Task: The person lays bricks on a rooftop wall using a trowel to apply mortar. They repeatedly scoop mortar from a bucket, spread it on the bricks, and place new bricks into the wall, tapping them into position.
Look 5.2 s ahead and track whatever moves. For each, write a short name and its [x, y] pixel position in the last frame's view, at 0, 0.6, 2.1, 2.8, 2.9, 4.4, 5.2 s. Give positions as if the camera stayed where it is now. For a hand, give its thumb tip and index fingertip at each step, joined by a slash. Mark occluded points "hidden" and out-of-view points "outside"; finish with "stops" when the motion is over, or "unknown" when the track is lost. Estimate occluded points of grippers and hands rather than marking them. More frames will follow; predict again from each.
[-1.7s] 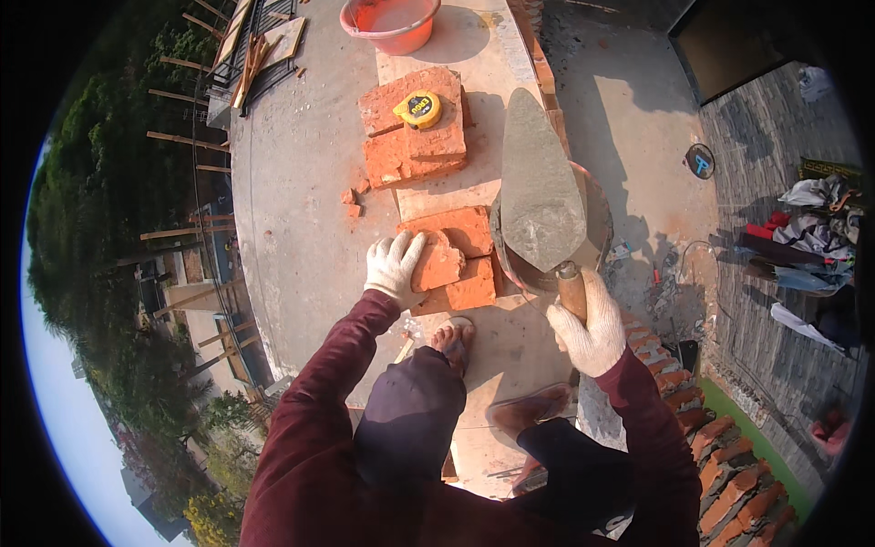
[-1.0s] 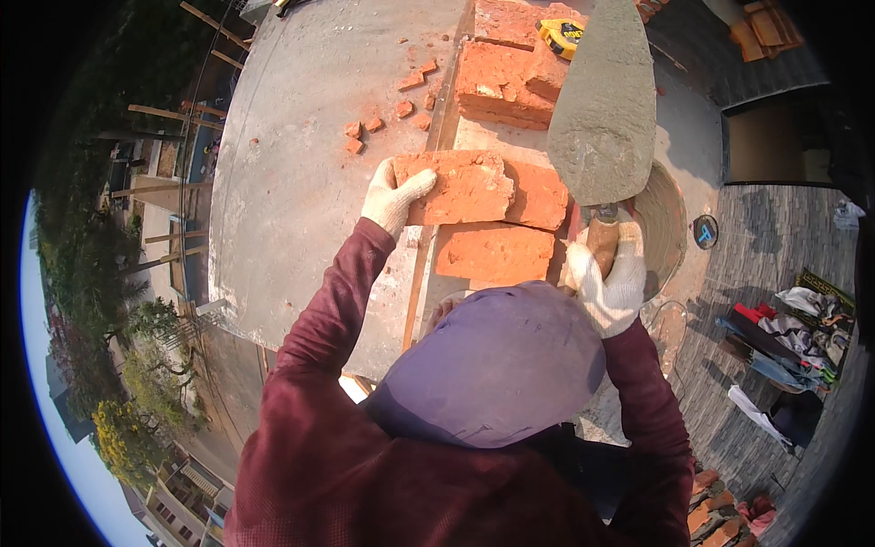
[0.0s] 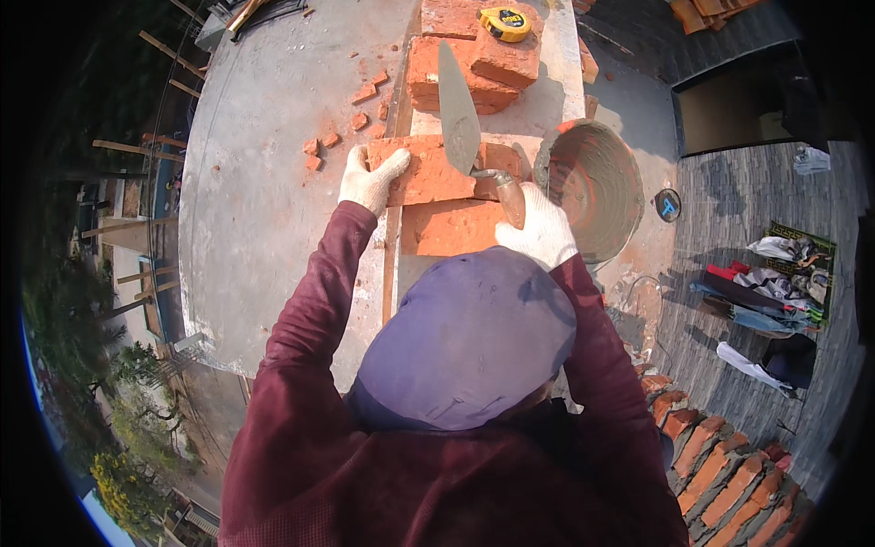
steel trowel with wooden handle: [466, 144] [683, 58] [559, 69] [463, 160] [461, 145] [678, 52] hidden
broken red brick: [421, 170] [421, 171] [420, 177] [422, 181] [422, 178] [554, 65] hidden
left hand: [399, 153]/[379, 148] [399, 156]/[380, 152] [399, 158]/[381, 156] [403, 164]/[384, 158] [401, 165]/[380, 159] [478, 28]/[508, 44] unknown
right hand: [499, 217]/[507, 193] [537, 139]/[561, 124] [519, 178]/[546, 142] [500, 201]/[516, 166] [492, 203]/[505, 169] [644, 95]/[619, 76] unknown

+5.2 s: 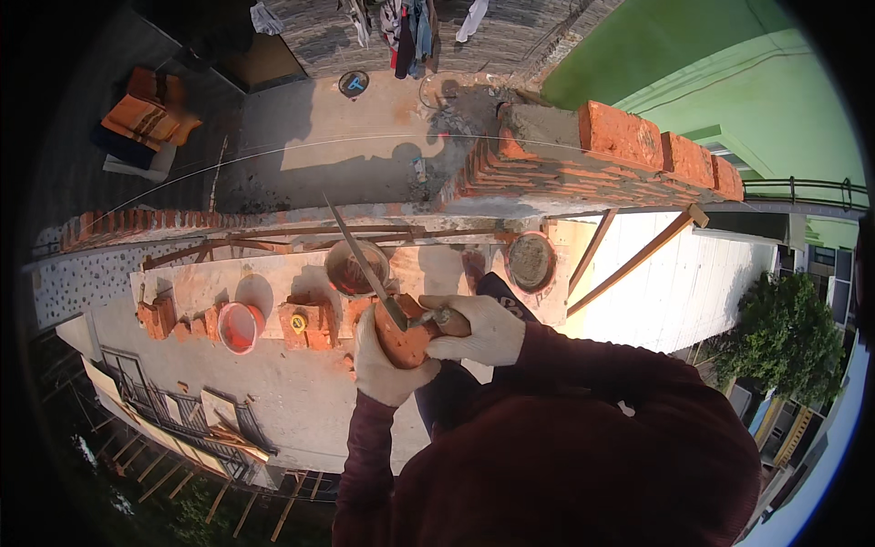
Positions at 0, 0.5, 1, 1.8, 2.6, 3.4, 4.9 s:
steel trowel with wooden handle: [383, 290] [614, 289] [595, 344] [620, 261] [566, 121] [561, 122] [570, 176]
broken red brick: [402, 332] [562, 91] [541, 119] [545, 124] [525, 127] [522, 128] [530, 124]
left hand: [436, 363]/[380, 302] [551, 123]/[545, 62] [529, 145]/[533, 81] [540, 147]/[543, 79] [514, 128]/[501, 96] [513, 130]/[502, 103] [495, 146]/[525, 110]
right hand: [435, 346]/[428, 308] [595, 318]/[594, 317] [583, 371]/[585, 374] [624, 313]/[614, 300] [594, 161]/[585, 157] [596, 167]/[583, 163] [595, 205]/[599, 188]

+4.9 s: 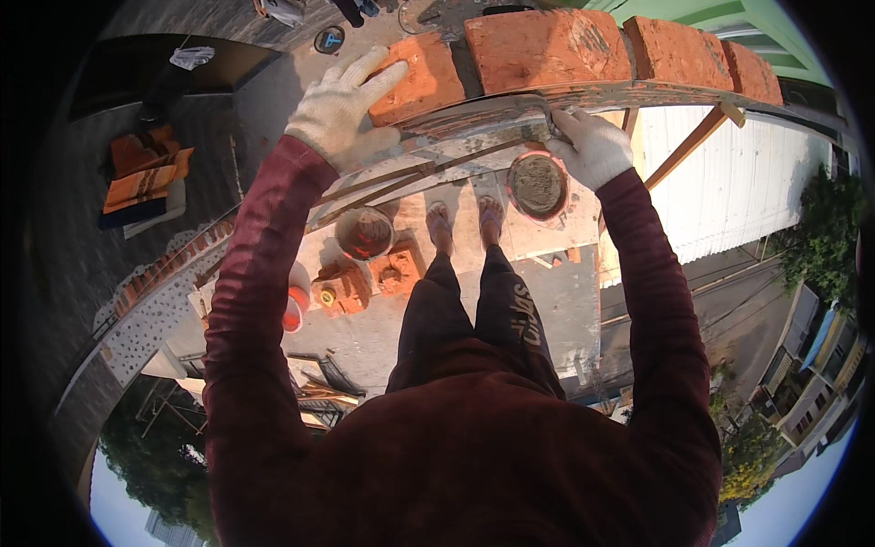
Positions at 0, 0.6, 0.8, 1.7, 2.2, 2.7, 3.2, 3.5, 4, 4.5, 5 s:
steel trowel with wooden handle: [513, 109] [608, 192] [578, 220] [565, 215] [540, 196] [539, 209] [586, 185] [477, 61] [646, 166] [615, 317] [607, 272]
broken red brick: [416, 79] [413, 79] [416, 79] [412, 81] [331, 81] [401, 280] [357, 301] [331, 328] [295, 224] [423, 70] [430, 69]
left hand: [382, 126]/[399, 67] [367, 105]/[385, 57] [356, 117]/[387, 57] [368, 116]/[384, 12] [326, 121]/outside [383, 327]/[373, 249] [349, 327]/[353, 278] [333, 345]/[330, 303] [329, 264]/[282, 157] [398, 112]/[416, 23] [409, 111]/[430, 29]
right hand: [555, 139]/[559, 114] [617, 241]/[625, 231] [579, 251]/[587, 246] [567, 245]/[568, 240] [541, 211]/[541, 209] [535, 243]/[536, 233] [622, 275]/[620, 243] [571, 129]/[569, 104] [638, 253]/[654, 225] [597, 355]/[604, 347] [595, 323]/[604, 309]

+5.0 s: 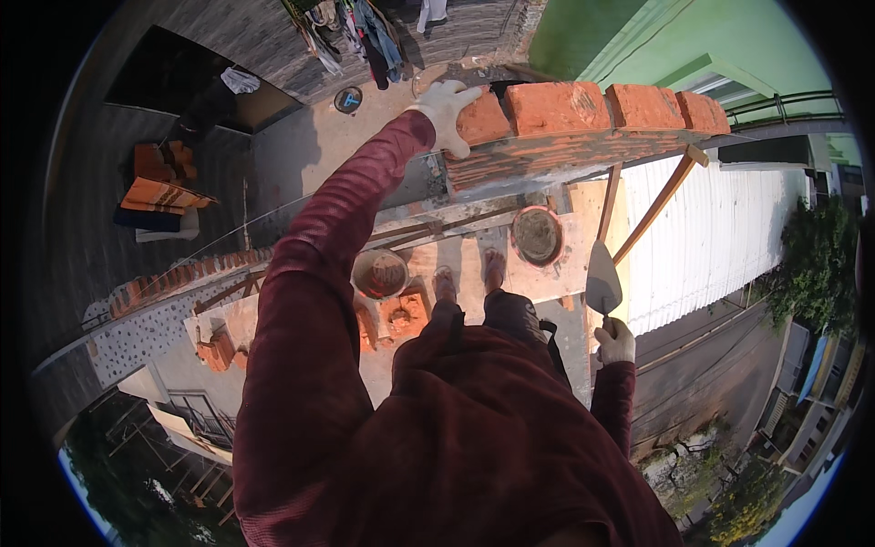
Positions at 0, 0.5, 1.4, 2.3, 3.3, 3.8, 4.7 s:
steel trowel with wooden handle: [603, 287] [579, 153] [486, 101] [474, 104] [539, 95] [522, 161] [470, 78]
broken red brick: [481, 118] [472, 117] [470, 125] [468, 129] [470, 122] stops
left hand: [459, 148]/[479, 90] [465, 120]/[440, 71] [456, 131]/[435, 104] [460, 129]/[445, 109] [439, 125]/[425, 89] [444, 131]/[455, 101] [521, 178]/[505, 129]
right hand: [597, 330]/[603, 321] [578, 245]/[590, 206] [518, 171]/[516, 128] [517, 165]/[508, 131] [572, 168]/[575, 140] [556, 188]/[550, 167] [519, 92]/[509, 82]

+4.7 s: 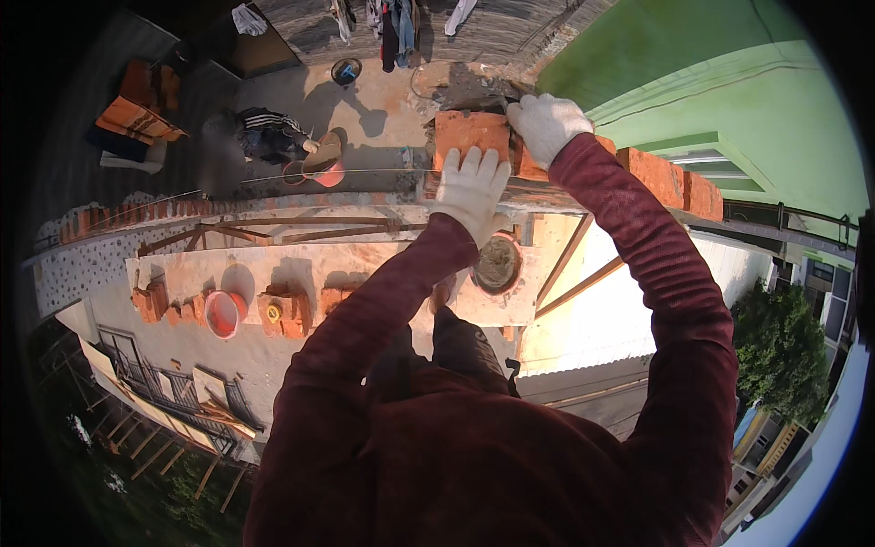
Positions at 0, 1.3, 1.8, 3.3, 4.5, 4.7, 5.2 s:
steel trowel with wooden handle: [485, 96] [613, 87] [518, 335] [506, 345] [493, 269] [489, 266] [492, 274]
left hand: [503, 218]/[503, 162] [325, 360]/[319, 353] [326, 359]/[327, 352] [379, 371]/[371, 351] [387, 369]/[380, 350] stops
right hand: [531, 127]/[524, 114] [661, 198]/[664, 149] [505, 372]/[513, 374] [499, 374]/[503, 369] [483, 291]/[484, 291] [483, 284]/[480, 286] [485, 294]/[485, 295]

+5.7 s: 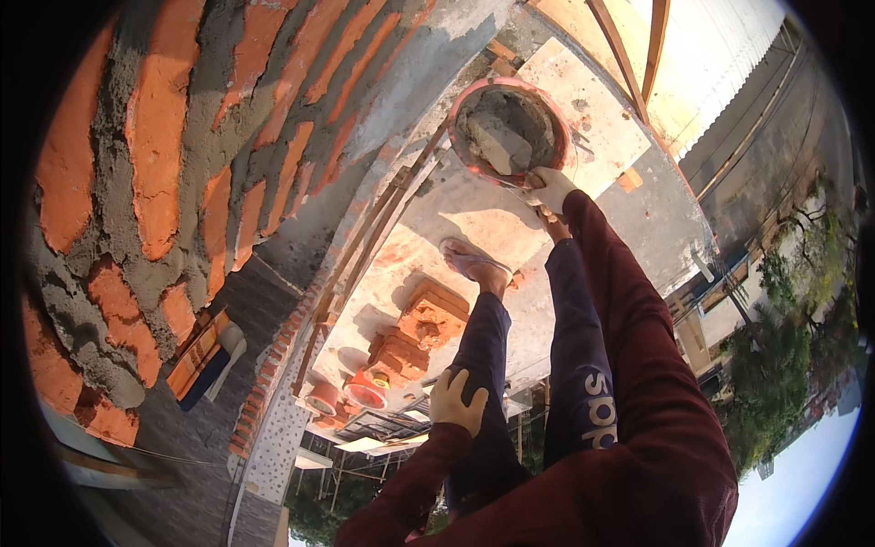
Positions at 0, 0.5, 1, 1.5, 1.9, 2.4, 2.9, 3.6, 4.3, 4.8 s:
steel trowel with wooden handle: [503, 150] [597, 251] hidden hidden hidden hidden [99, 471] hidden hidden [156, 308]
left hand: [484, 392]/[464, 372] outside/[270, 533] unknown
right hand: [532, 194]/[530, 186] [676, 338]/[667, 305] unknown

